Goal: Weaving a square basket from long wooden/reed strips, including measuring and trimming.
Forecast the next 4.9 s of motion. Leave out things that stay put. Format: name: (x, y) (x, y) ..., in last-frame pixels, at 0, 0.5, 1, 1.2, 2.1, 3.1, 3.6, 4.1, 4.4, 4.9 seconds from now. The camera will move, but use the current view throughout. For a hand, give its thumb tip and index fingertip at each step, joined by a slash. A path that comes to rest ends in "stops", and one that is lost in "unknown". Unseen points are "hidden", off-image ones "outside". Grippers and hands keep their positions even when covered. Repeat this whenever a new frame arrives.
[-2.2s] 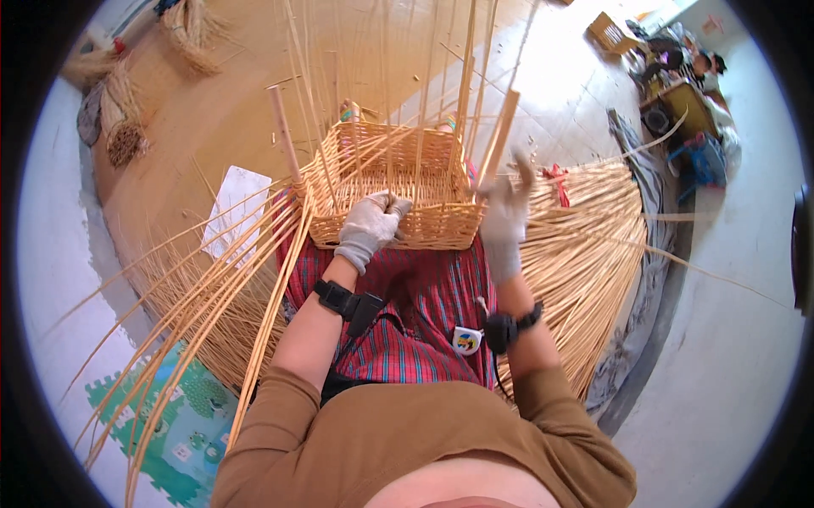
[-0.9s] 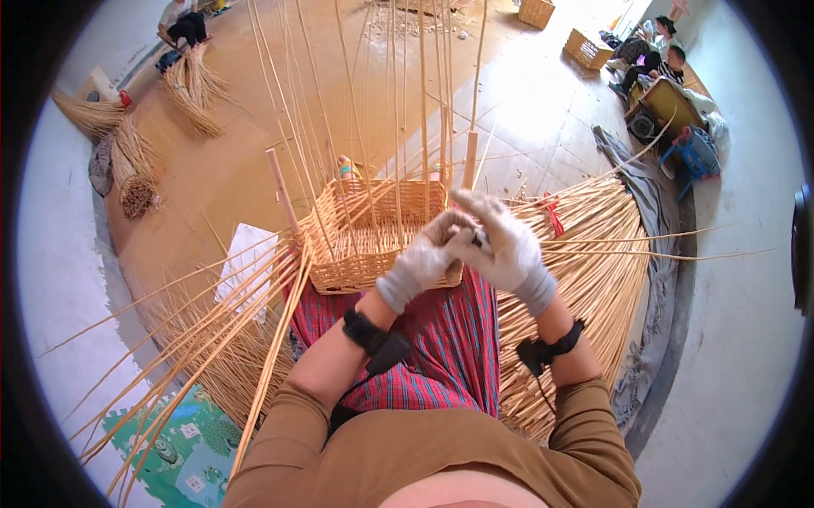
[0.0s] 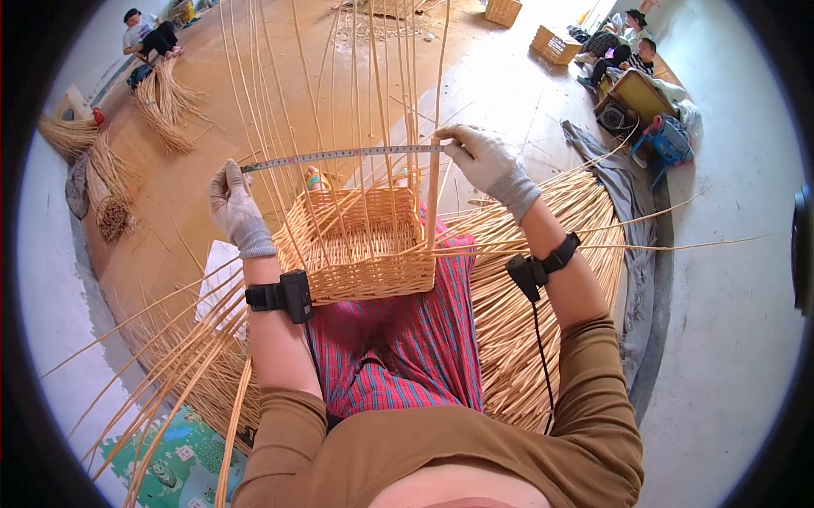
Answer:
small white tape measure: (454, 149) (461, 153) (449, 144) (453, 145) (408, 230) (432, 369) (431, 363) stops
left hand: (232, 165)/(233, 166) (244, 165)/(245, 166) (233, 165)/(235, 164) (235, 164)/(238, 165) (235, 176)/(247, 178) (399, 269)/(398, 243) (423, 277)/(417, 227) (415, 269)/(428, 230) (411, 273)/(408, 243) (333, 250)/(358, 244)
right hand: (446, 148)/(445, 139) (461, 151)/(439, 137) (447, 137)/(433, 118) (452, 139)/(437, 118) (400, 218)/(401, 217) (419, 365)/(407, 341) (475, 248)/(473, 245) (480, 274)/(483, 268) (396, 296)/(393, 287) (408, 256)/(424, 232)

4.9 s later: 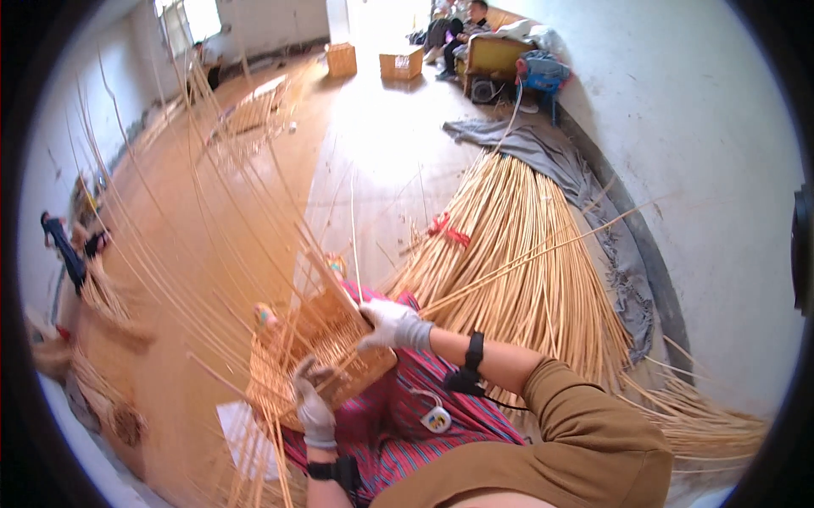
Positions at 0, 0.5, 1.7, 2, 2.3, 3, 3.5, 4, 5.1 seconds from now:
square wicker basket in progress: (318, 356) (306, 362) (311, 359) (307, 368) (303, 372) (302, 366) (307, 363) stops
left hand: (295, 382)/(314, 363) (308, 323)/(318, 315) (362, 393)/(360, 381) (283, 443)/(284, 442) (290, 451)/(287, 442) (288, 457)/(277, 445) (303, 404)/(277, 396) (297, 399)/(277, 398) (312, 403)/(279, 383)
right hand: (361, 348)/(364, 319) (352, 341)/(364, 322) (365, 322)/(367, 309) (357, 325)/(360, 302) (342, 458)/(317, 452) (320, 349)/(317, 366) (338, 366)/(333, 360) (237, 362)/(219, 339) (359, 355)/(356, 355)

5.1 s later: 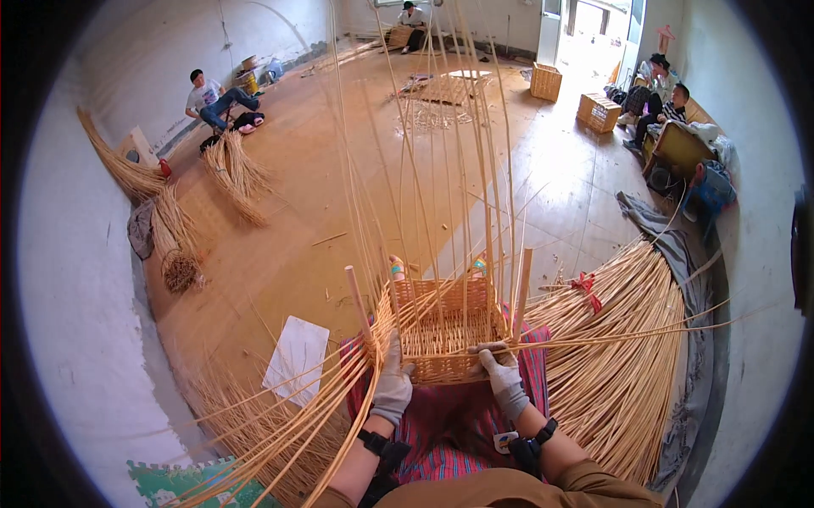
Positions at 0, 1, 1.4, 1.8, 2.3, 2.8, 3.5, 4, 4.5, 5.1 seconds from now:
left hand: (408, 368)/(391, 335) (436, 342)/(431, 341) (437, 329)/(429, 320) (466, 330)/(468, 337) (403, 379)/(397, 375) (377, 384)/(365, 373) (378, 382)/(362, 361) (380, 377)/(361, 368) (415, 371)/(395, 341) (405, 348)/(402, 359)
right hand: (484, 351)/(481, 350) (512, 332)/(505, 325) (533, 340)/(533, 338) (454, 307)/(458, 282) (482, 355)/(487, 314) (376, 302)/(426, 302) (369, 290)/(366, 317) (426, 327)/(411, 329) (479, 345)/(478, 340) (405, 298)/(404, 261)

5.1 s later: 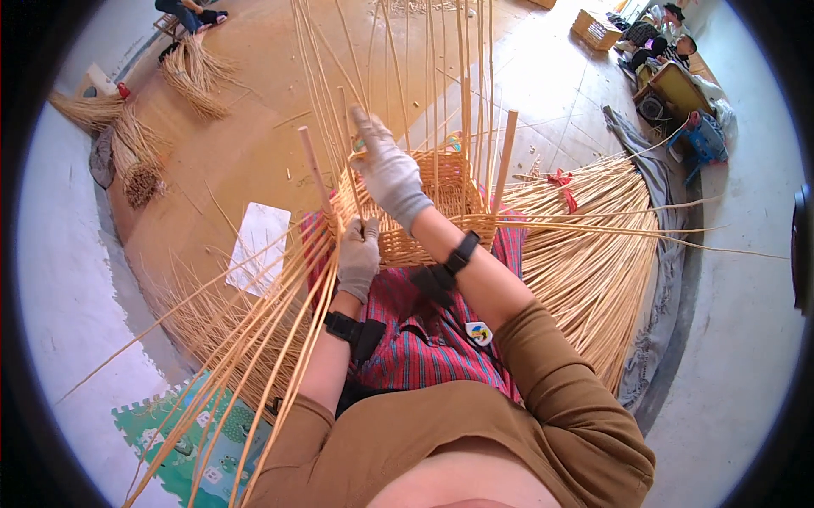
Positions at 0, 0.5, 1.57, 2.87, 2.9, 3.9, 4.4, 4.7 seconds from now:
square wicker basket in progress: (420, 210) (409, 207) (412, 209) (420, 204) (415, 204) (402, 207) stops
left hand: (373, 223)/(370, 237) (416, 211)/(407, 192) (470, 203)/(465, 213) (462, 168)/(459, 151) (475, 156)/(472, 137) (332, 257)/(313, 243) (325, 261)/(302, 247) (330, 263)/(306, 253)
right hand: (375, 163)/(376, 121) (478, 217)/(488, 212) (500, 175)/(512, 144) (467, 202)/(483, 196) (469, 200)/(483, 196) stops

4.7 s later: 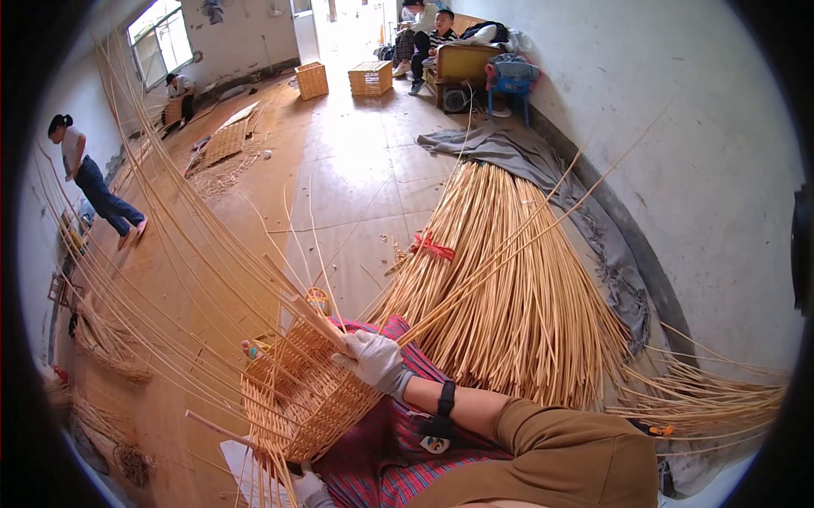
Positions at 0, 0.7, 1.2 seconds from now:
right hand: (336, 356)/(348, 343) (338, 355)/(347, 339) (341, 353)/(342, 325)

